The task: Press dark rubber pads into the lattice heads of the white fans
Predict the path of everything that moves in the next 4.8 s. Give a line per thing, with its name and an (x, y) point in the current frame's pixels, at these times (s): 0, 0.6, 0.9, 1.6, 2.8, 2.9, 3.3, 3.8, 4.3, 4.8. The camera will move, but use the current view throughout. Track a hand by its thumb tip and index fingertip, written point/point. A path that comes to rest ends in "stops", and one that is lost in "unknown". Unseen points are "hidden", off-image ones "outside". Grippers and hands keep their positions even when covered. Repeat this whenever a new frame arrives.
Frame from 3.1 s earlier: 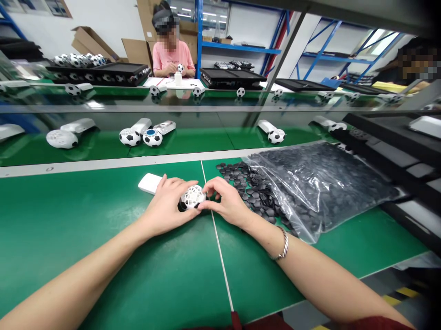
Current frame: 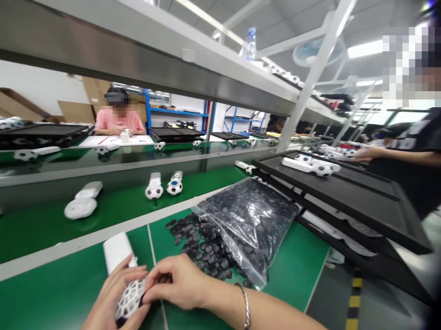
white handheld fan with soccer-ball head: (125, 280) (112, 293) (112, 292) (115, 291) (75, 307) (76, 308) (76, 292) (79, 198) stops
white handheld fan with soccer-ball head: hidden outside outside outside outside outside outside outside (10, 264) hidden
white handheld fan with soccer-ball head: (83, 202) (83, 202) (83, 202) (83, 202) (83, 202) (83, 202) (83, 202) (182, 176) (132, 269) (121, 300)
dark pentagonal rubber pad: (142, 300) (147, 301) (146, 300) (138, 312) hidden hidden hidden hidden hidden hidden
left hand: (143, 296)/(147, 274) (147, 308)/(150, 280) (146, 304)/(149, 281) (134, 321)/(144, 283) (103, 324)/(113, 292) (102, 323)/(112, 295) (82, 314)/(93, 289) (121, 199)/(118, 189) (15, 311)/(33, 286) unknown
right hand: (140, 307)/(147, 296) (146, 302)/(151, 297) (146, 299)/(150, 293) (180, 243)/(179, 245) (108, 319)/(112, 313) (109, 315)/(115, 307) (121, 274)/(124, 256) (180, 185)/(185, 175) (158, 290)/(140, 270) (175, 235)/(172, 234)

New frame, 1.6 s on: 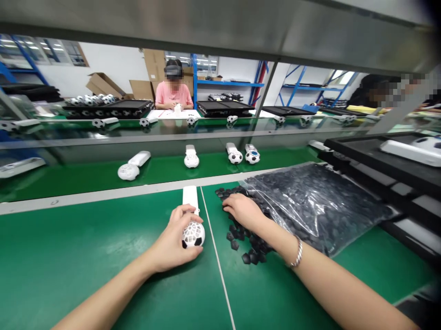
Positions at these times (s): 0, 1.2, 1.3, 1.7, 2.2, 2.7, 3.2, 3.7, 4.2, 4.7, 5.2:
white handheld fan with soccer-ball head: (192, 222) (170, 222) (171, 222) (169, 214) (161, 152) stops
white handheld fan with soccer-ball head: (133, 166) (133, 166) (133, 166) (133, 166) (133, 166) (129, 188) (63, 258) stops
white handheld fan with soccer-ball head: (191, 157) (191, 157) (191, 157) (191, 157) (229, 149) (193, 213) (182, 231) (189, 232) (191, 235) stops
dark pentagonal rubber pad: hidden hidden hidden hidden hidden hidden (219, 195) (221, 222) (203, 245) (203, 243) (208, 241)
left hand: (195, 246)/(202, 225) (178, 239)/(182, 223) (177, 239)/(182, 225) (167, 229)/(171, 217) (179, 161)/(176, 153) (135, 214)/(140, 204) unknown
right hand: (226, 206)/(225, 208) (180, 238)/(183, 236) (180, 236)/(184, 233) (186, 214)/(188, 203) (226, 158)/(231, 149) (213, 234)/(201, 216) (222, 200)/(219, 198) (222, 222)/(220, 221) (214, 244)/(204, 247) (208, 241)/(207, 240) (213, 242)/(213, 241)

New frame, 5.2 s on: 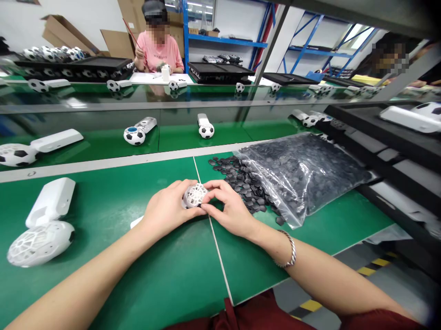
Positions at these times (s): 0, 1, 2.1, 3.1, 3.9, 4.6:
dark pentagonal rubber pad: (200, 204) (201, 203) (197, 206) (186, 206) hidden hidden
dark pentagonal rubber pad: hidden hidden hidden (217, 185) (199, 206) (200, 208)
left hand: (202, 208)/(197, 185) (192, 208)/(193, 184) (191, 208)/(193, 186) (176, 200)/(198, 186) (202, 210)/(199, 187) (206, 215)/(195, 189)
right hand: (205, 205)/(204, 205) (206, 203)/(202, 204) (222, 182)/(222, 180) (219, 187)/(219, 188) (200, 207)/(200, 190) (201, 207)/(201, 206)

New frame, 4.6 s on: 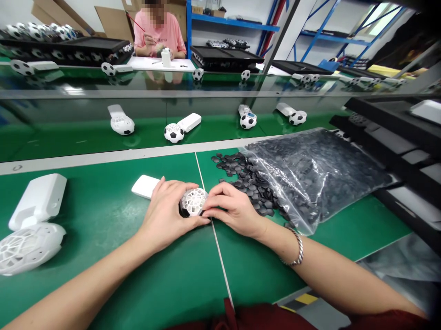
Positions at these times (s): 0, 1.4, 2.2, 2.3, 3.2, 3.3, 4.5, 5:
white handheld fan with soccer-ball head: (179, 197) (183, 200) (183, 196) (182, 197) (189, 193) (188, 192) (174, 188) (170, 191)
dark pentagonal rubber pad: (203, 213) (185, 211) (177, 213) (178, 213) hidden hidden hidden hidden
dark pentagonal rubber pad: hidden hidden hidden hidden (214, 159) (213, 158) hidden (198, 188)
left hand: (209, 219)/(197, 190) (193, 215)/(198, 189) (193, 216)/(199, 191) (193, 216)/(199, 191) (190, 214)/(200, 196) (190, 215)/(200, 196) (181, 209)/(190, 187) (175, 208)/(185, 184)
right hand: (204, 212)/(204, 210) (228, 178)/(226, 178) (199, 210)/(199, 211) (199, 208)/(196, 210) (211, 168)/(213, 168) (214, 161)/(216, 160) (209, 185)/(206, 185) (202, 190)/(195, 190)

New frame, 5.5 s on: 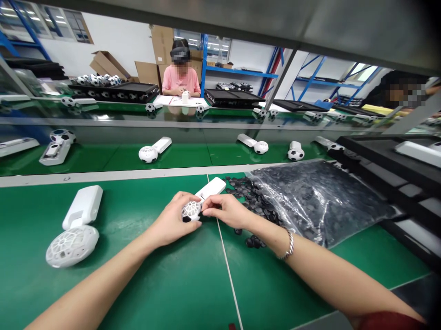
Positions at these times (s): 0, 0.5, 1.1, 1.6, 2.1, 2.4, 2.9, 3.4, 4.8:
white handheld fan with soccer-ball head: (201, 202) (201, 199) (232, 143) (232, 149) stops
white handheld fan with soccer-ball head: (254, 144) (254, 144) (279, 135) (265, 149) (232, 180) (183, 228) (162, 220) (203, 239) (218, 224)
white handheld fan with soccer-ball head: (154, 149) (154, 149) (154, 149) (193, 144) (111, 211) (89, 224) stops
dark pentagonal rubber pad: hidden hidden hidden hidden hidden hidden hidden (237, 213) (210, 228)
left hand: (197, 221)/(201, 202) (197, 215)/(201, 204) (221, 157)/(216, 152) (188, 158)/(191, 147) (113, 227)/(124, 207) (131, 235)/(136, 206) (188, 226)/(182, 206) (191, 235)/(197, 212) (210, 230)/(208, 202)
right hand: (204, 213)/(205, 214) (199, 214)/(203, 212) (267, 146)/(273, 138) unknown

